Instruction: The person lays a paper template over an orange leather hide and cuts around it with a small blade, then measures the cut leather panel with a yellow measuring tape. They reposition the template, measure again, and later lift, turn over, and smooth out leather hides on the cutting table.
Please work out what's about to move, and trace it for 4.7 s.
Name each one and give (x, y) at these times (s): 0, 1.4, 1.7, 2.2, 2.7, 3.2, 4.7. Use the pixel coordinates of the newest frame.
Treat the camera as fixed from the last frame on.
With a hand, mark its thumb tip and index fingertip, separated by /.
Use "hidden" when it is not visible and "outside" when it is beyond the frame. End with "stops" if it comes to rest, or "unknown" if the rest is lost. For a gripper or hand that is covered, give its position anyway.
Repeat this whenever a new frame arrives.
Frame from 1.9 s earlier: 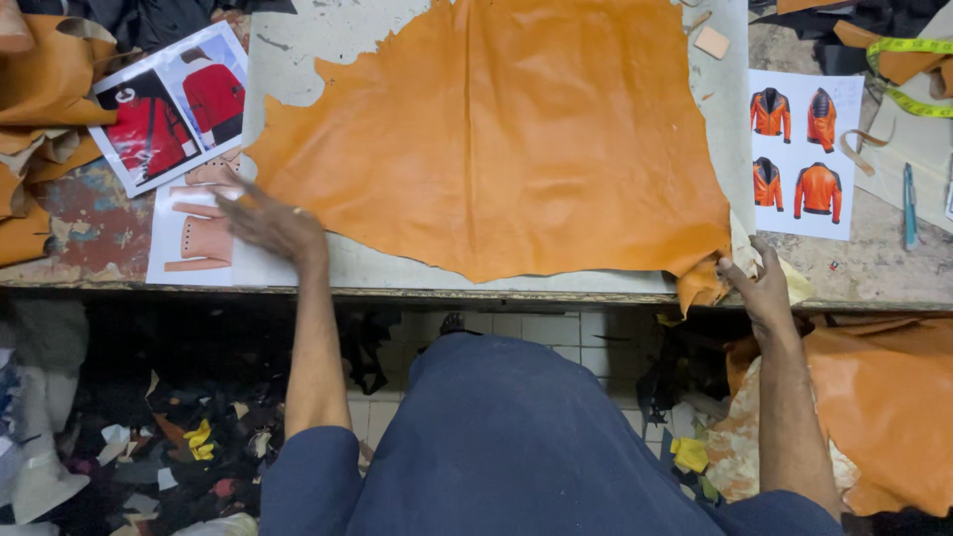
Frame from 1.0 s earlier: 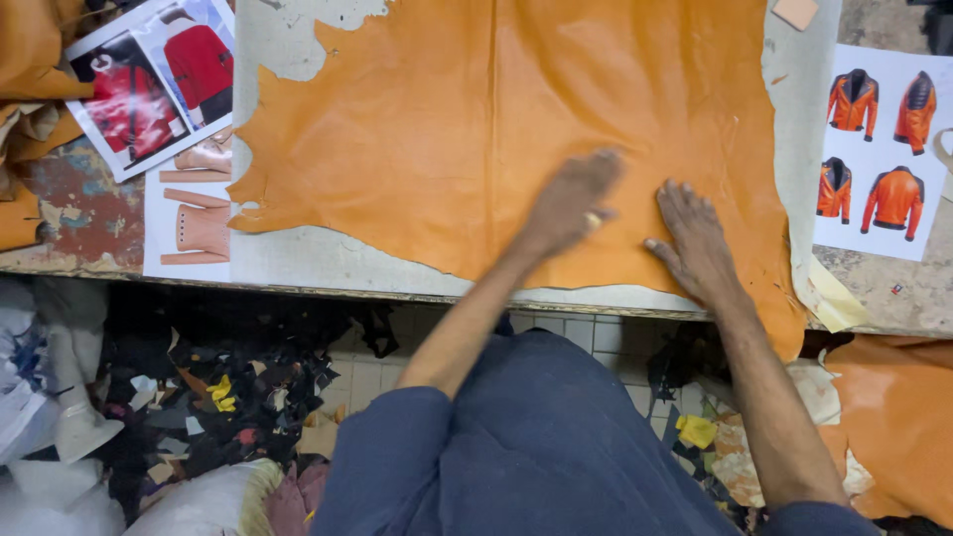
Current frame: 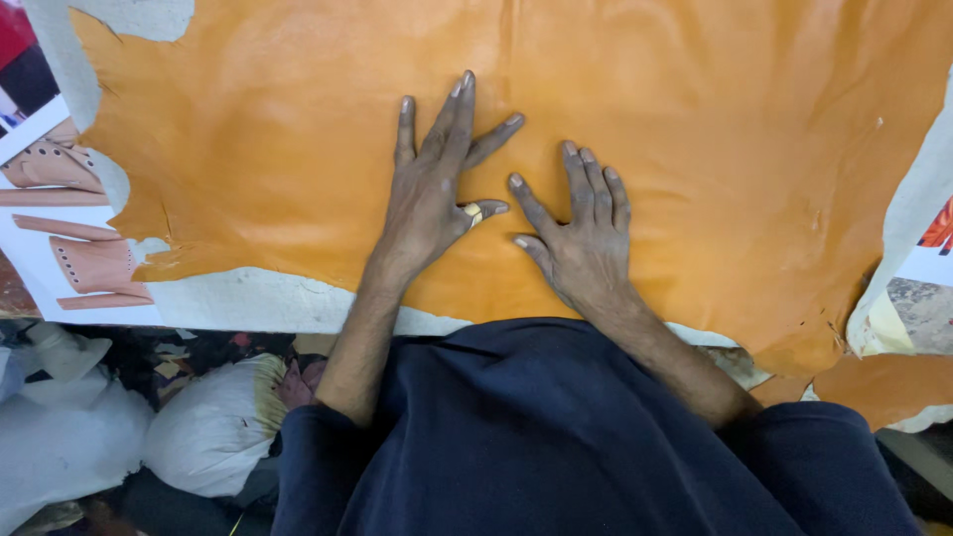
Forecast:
left hand: (509, 210)/(484, 88) (506, 183)/(502, 110) (509, 187)/(503, 110) (506, 211)/(502, 115) (498, 230)/(473, 120) (489, 216)/(469, 117) unknown
right hand: (515, 242)/(518, 187) (549, 269)/(563, 214) (547, 269)/(562, 214) (517, 244)/(527, 188) (517, 242)/(509, 194) (524, 209)/(541, 144) (457, 341)/(409, 285)

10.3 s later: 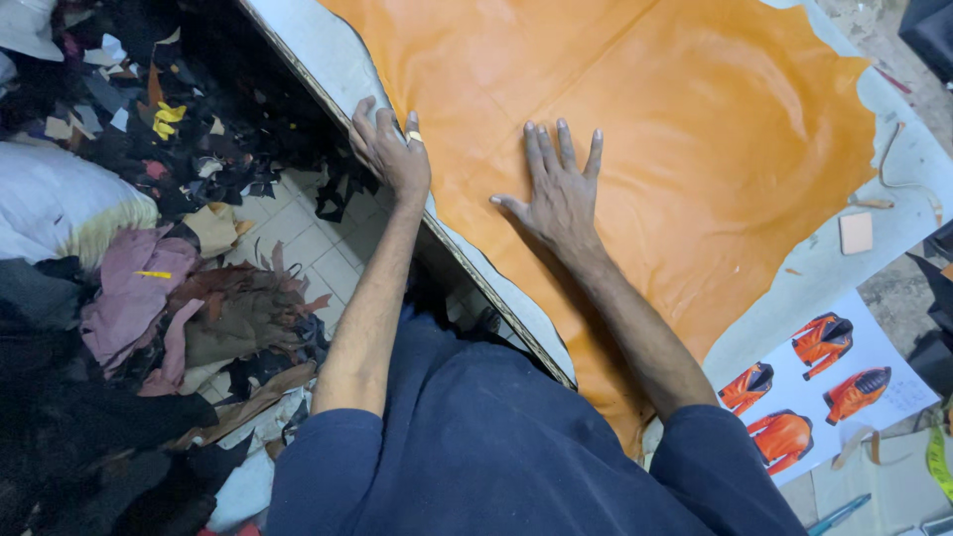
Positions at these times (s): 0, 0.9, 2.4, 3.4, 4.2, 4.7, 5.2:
large orange leather hide: (610, 112) (610, 112) (618, 114) outside outside stops
orange leather hide with small holes: hidden hidden outside outside outside (548, 56) (498, 61)
left hand: (413, 114)/(398, 116) (414, 119)/(398, 122) (509, 119)/(494, 126) outside outside outside (310, 71)/(334, 52)
right hand: (488, 205)/(531, 130) (480, 210)/(535, 137) (625, 162)/(634, 55) outside outside (389, 14)/outside (492, 185)/(521, 187)

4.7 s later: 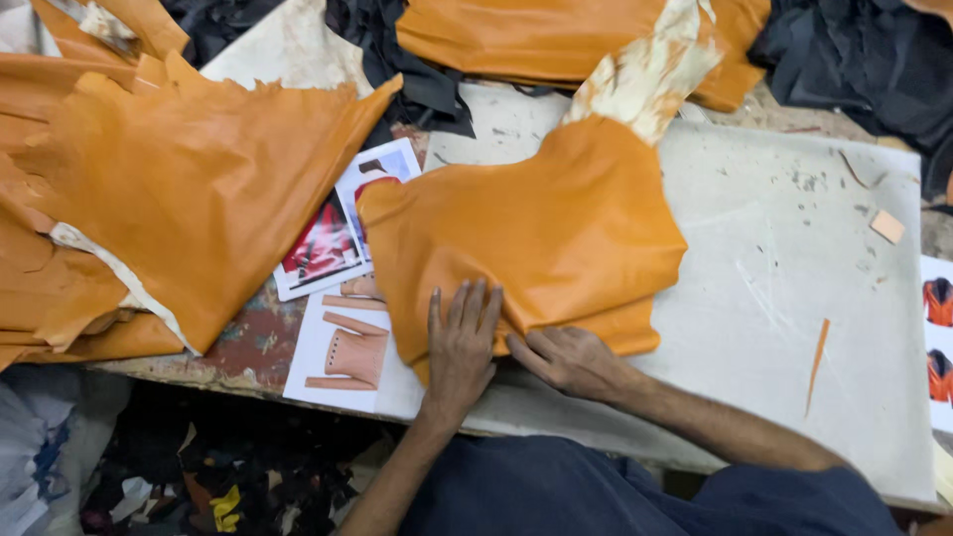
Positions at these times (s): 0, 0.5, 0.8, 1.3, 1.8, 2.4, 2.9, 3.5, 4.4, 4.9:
orange leather hide with small holes: (529, 238) (497, 270) (488, 250) (495, 370) (378, 470) (595, 266) (600, 307) (605, 312) (680, 248) (606, 313)
left hand: (489, 346)/(489, 298) (466, 427)/(477, 399) (508, 483)/(504, 460) (481, 509)/(463, 487) outside (514, 278)/(483, 241) (414, 308)/(356, 304) (523, 395)/(518, 390) unknown
right hand: (535, 357)/(517, 333) (656, 393)/(667, 372) (633, 389)/(645, 360) (661, 454)/(634, 435) (541, 472)/(516, 446) (946, 459)/(943, 441) (790, 519)/(783, 498) (836, 519)/(827, 491) outside (817, 482)/(805, 463)

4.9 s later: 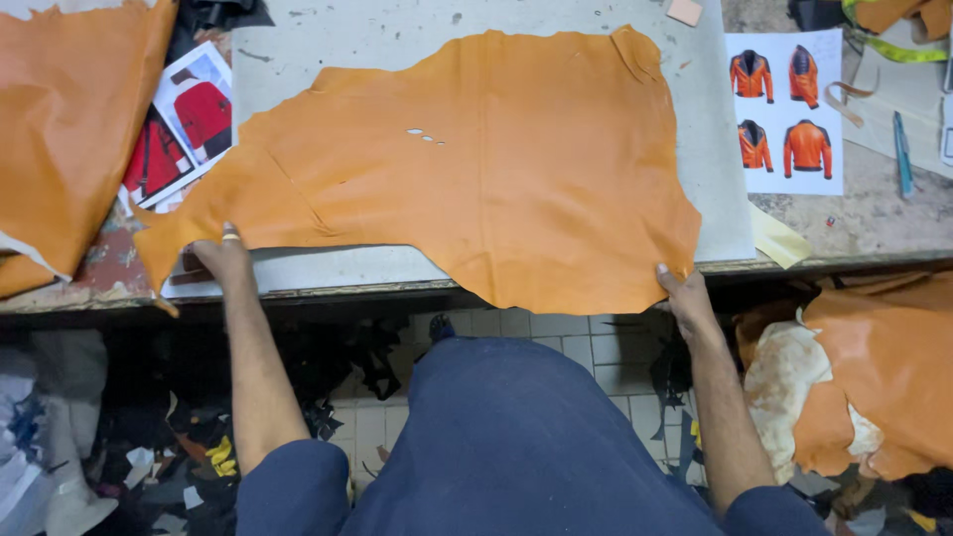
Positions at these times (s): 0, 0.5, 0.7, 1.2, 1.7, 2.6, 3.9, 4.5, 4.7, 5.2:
orange leather hide with small holes: (469, 171) (476, 162) (452, 142) (447, 124) (58, 108) (57, 154) stops
wide orange leather hide: hidden hidden hidden outside outside (378, 75) (491, 148) (203, 240) (210, 294) outside
left hand: (224, 202)/(194, 197) (279, 180)/(281, 173) (384, 183)/(366, 157) (399, 133)/(388, 97) outside (215, 91)/(221, 51) (539, 307)/(563, 294) (133, 216)/(100, 162) (27, 183)/outside outside
right hand: (657, 260)/(654, 251) (637, 225)/(633, 210) (570, 217)/(565, 189) (427, 169)/(437, 153) (298, 104)/(281, 92) (378, 148)/(350, 125) (588, 209)/(585, 208) (585, 240)/(544, 232) (592, 220)/(555, 220) (776, 6)/outside

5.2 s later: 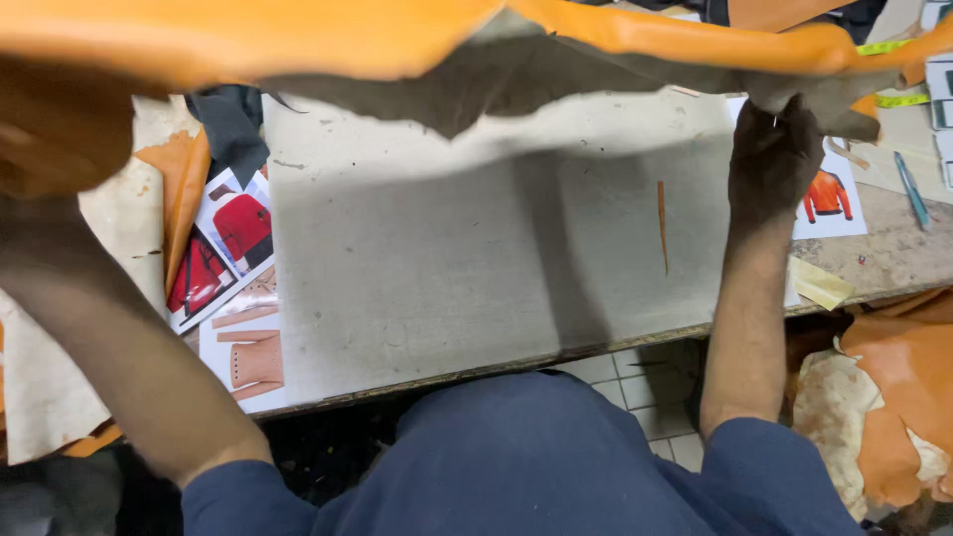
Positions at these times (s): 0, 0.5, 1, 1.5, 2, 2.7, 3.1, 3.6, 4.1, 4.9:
wide orange leather hide: (462, 45) (467, 168) (468, 207) (480, 227) (474, 213) stops
cut leather panel with cream back: (782, 12) (782, 12) (782, 12) (782, 12) (782, 12) (782, 12) (782, 12) (782, 12) outside (542, 193)
left hand: (52, 120)/(32, 85) (266, 308)/(249, 289) (274, 376)/(264, 371) (283, 414)/(228, 430) (481, 193)/(445, 165) (667, 191)/(648, 152) (779, 231)/(767, 173) (734, 253)/(737, 250) (737, 242)/(733, 236) (657, 245)/(610, 227)
right hand: (795, 100)/(776, 86) (706, 219)/(718, 201) (695, 266)/(704, 241) (710, 291)/(723, 260) (517, 295)/(511, 237) (742, 193)/(765, 170) (756, 254)/(750, 238) (902, 85)/(915, 54) outside (666, 273)/(632, 261)

